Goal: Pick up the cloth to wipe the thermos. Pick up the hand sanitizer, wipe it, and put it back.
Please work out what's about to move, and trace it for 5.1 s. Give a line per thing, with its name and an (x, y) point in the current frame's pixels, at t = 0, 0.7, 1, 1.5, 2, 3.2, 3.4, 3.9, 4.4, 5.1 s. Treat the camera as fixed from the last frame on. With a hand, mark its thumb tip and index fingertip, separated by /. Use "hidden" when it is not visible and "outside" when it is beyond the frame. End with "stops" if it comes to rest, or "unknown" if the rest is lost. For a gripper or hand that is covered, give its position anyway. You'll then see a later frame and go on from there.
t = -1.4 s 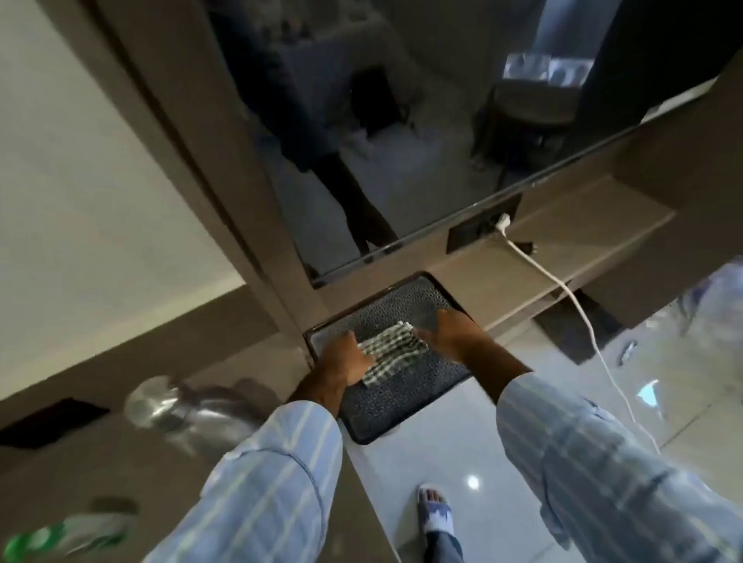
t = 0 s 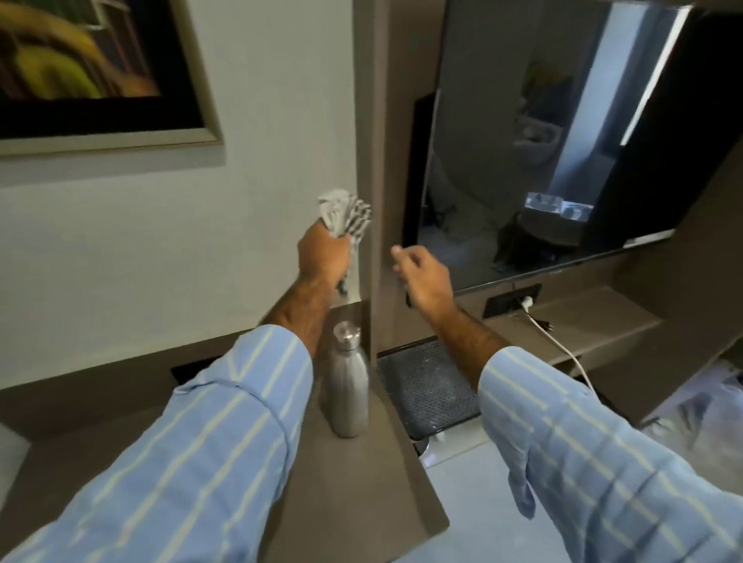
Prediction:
checkered cloth: (344, 223) (312, 396) (314, 392) (303, 363) (173, 373) (150, 363) (170, 362) (214, 370) (244, 422) (198, 525)
hand sanitizer bottle with green pump: (227, 441) (227, 441) (227, 441) (227, 441) (227, 441) (208, 417) (217, 395) (234, 386) (280, 369) (231, 435)
left hand: (347, 238)/(343, 231) (324, 388)/(321, 384) (328, 386)/(321, 380) (305, 360)/(315, 362) (187, 379)/(191, 378) (179, 365)/(178, 366) (190, 374)/(198, 371) (207, 393)/(210, 388) (266, 430)/(249, 415) (186, 541)/(193, 532)
right hand: (396, 249)/(396, 266) (325, 316)/(312, 307) (332, 315)/(319, 308) (327, 319)/(320, 315) (247, 396)/(249, 384) (193, 396)/(200, 394) (204, 379)/(208, 382) (227, 379)/(240, 358) (272, 382)/(282, 355) (228, 452)/(233, 422)

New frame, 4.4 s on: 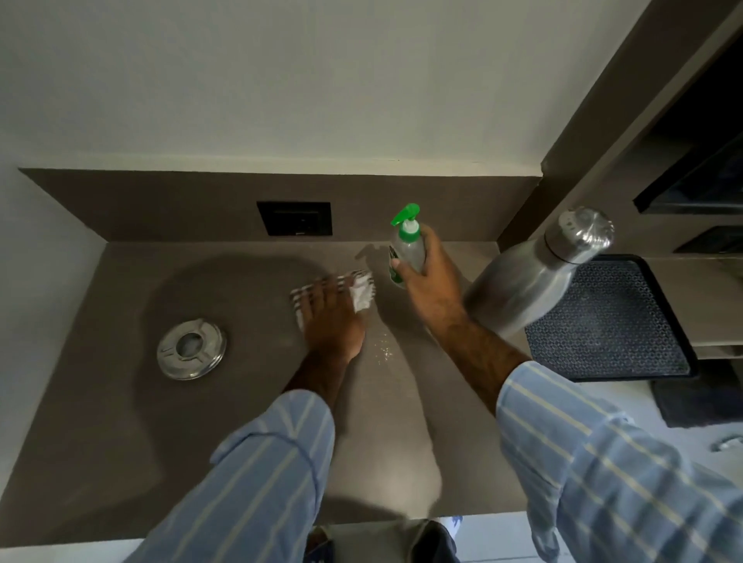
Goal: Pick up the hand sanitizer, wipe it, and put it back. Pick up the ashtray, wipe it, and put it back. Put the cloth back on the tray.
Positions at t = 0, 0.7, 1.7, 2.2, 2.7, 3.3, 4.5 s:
checkered cloth: (337, 294) (280, 401) (153, 318) (184, 337) (99, 369) (240, 411) outside
hand sanitizer bottle with green pump: (406, 247) (328, 315) (315, 318) stops
round metal ashtray: (192, 348) (192, 348) (196, 347) (216, 316) (222, 283) (195, 269) hidden
left hand: (362, 311)/(342, 286) (265, 415)/(273, 405) (165, 326)/(158, 311) (191, 352)/(195, 326) (83, 364)/(83, 358) (241, 447)/(253, 408) outside
right hand: (391, 262)/(410, 227) (321, 333)/(329, 296) (218, 321)/(204, 339) (220, 285)/(165, 309) (208, 242)/(210, 255) (196, 267)/(192, 269) outside

